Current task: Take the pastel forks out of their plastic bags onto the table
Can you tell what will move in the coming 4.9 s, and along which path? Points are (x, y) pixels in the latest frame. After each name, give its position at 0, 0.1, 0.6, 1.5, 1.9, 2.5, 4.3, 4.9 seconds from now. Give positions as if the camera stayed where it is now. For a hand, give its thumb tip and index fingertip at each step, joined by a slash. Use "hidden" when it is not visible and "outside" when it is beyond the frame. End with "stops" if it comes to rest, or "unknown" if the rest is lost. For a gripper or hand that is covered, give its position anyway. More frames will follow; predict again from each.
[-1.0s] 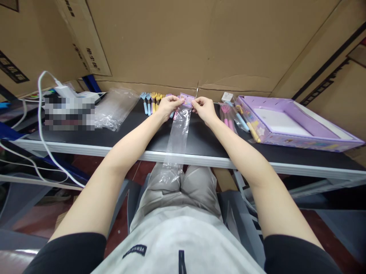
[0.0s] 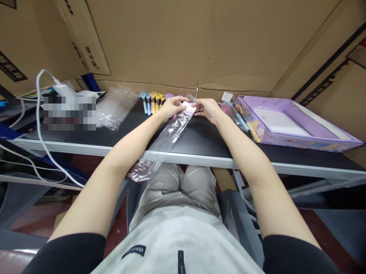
clear plastic bag: (164, 141) (162, 142) (165, 141) (175, 130) (177, 131) (176, 125) (120, 109) (116, 106)
small purple label card: (189, 109) (190, 110) (194, 110) (205, 105) (196, 104) hidden (196, 105) (196, 105)
clear plastic bag: (230, 118) (230, 118) (230, 118) (230, 118) (230, 118) (230, 118) (230, 118) (231, 126)
pink fork: (231, 119) (231, 119) (231, 119) (231, 119) (231, 119) (231, 119) (231, 119) (231, 127)
left hand: (187, 108)/(190, 102) (189, 110)/(191, 104) (192, 112)/(188, 113) (171, 99)/(170, 100) (173, 103)/(170, 95) (183, 99)/(173, 83) (138, 95)/(122, 94) (163, 80)/(155, 72)
right hand: (193, 99)/(194, 104) (191, 104)/(195, 107) (193, 107)/(194, 109) (209, 104)/(207, 103) (200, 100)/(198, 100) (186, 99)/(189, 102) (231, 97)/(229, 98) (220, 122)/(222, 117)

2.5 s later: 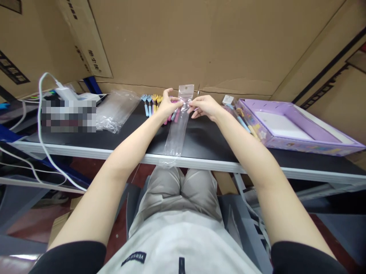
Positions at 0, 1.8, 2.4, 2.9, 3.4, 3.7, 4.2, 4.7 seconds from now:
clear plastic bag: (178, 128) (121, 112) (117, 108) hidden hidden hidden hidden hidden
clear plastic bag: (234, 123) (234, 123) (234, 130) (224, 123) (223, 113) (220, 108) (207, 112) (204, 105)
pink fork: (234, 123) (234, 123) (234, 131) (224, 125) (222, 119) (218, 114) (205, 115) (202, 109)
small pink label card: hidden hidden hidden (222, 108) (220, 89) (220, 78) (205, 80) (203, 78)
pink fork in clear bag: (228, 117) (228, 117) (228, 117) (221, 128) stops
left hand: (184, 102)/(175, 87) (140, 97)/(123, 96) (164, 83)/(157, 75) (174, 109)/(178, 103) (176, 110)/(181, 107) (182, 110)/(186, 108) (204, 120)/(203, 117) (200, 115)/(203, 110)
right hand: (187, 102)/(190, 106) (233, 101)/(230, 101) (221, 125)/(223, 120) (218, 119)/(219, 119) (220, 101)/(220, 104) (218, 99)/(219, 100) (205, 104)/(207, 105) (201, 95)/(202, 100)

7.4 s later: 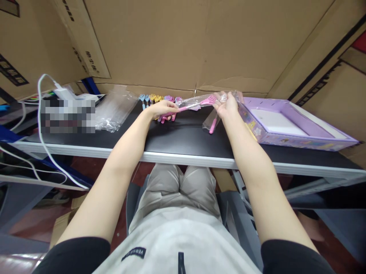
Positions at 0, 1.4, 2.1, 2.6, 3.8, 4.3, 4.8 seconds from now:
clear plastic bag: (210, 100) hidden (205, 102) (199, 107) (177, 132) (178, 135) (171, 136)
pink fork: (190, 107) (154, 97) (160, 104) (162, 108) hidden hidden hidden
small pink label card: (238, 97) hidden (222, 90) (213, 92) (187, 97) (190, 103) (191, 106)
left hand: (183, 112)/(177, 116) (155, 105)/(154, 102) (160, 108)/(162, 104) (162, 107)/(163, 106) (184, 105)/(186, 100) (187, 106)/(186, 106) (186, 110)/(187, 106)

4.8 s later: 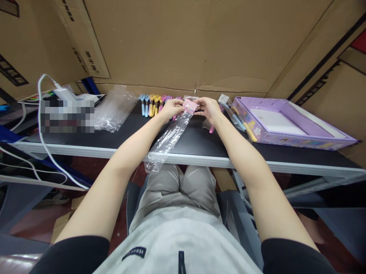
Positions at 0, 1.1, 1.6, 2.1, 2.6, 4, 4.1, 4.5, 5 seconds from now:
clear plastic bag: (171, 135) (170, 137) (168, 135) (167, 130) (168, 132) (161, 79) (137, 80) (120, 109) (122, 109)
small pink label card: (190, 106) (197, 101) (207, 101) (200, 104) (194, 106) stops
left hand: (185, 110)/(186, 106) (185, 112)/(189, 108) (179, 104)/(178, 107) (173, 101)/(171, 100) (174, 101)/(171, 97) (165, 95)/(165, 81) (149, 90)/(142, 81) (136, 99)/(125, 101) (145, 92)/(129, 86)
right hand: (198, 101)/(195, 102) (201, 102)/(203, 102) (210, 102)/(212, 100) unknown

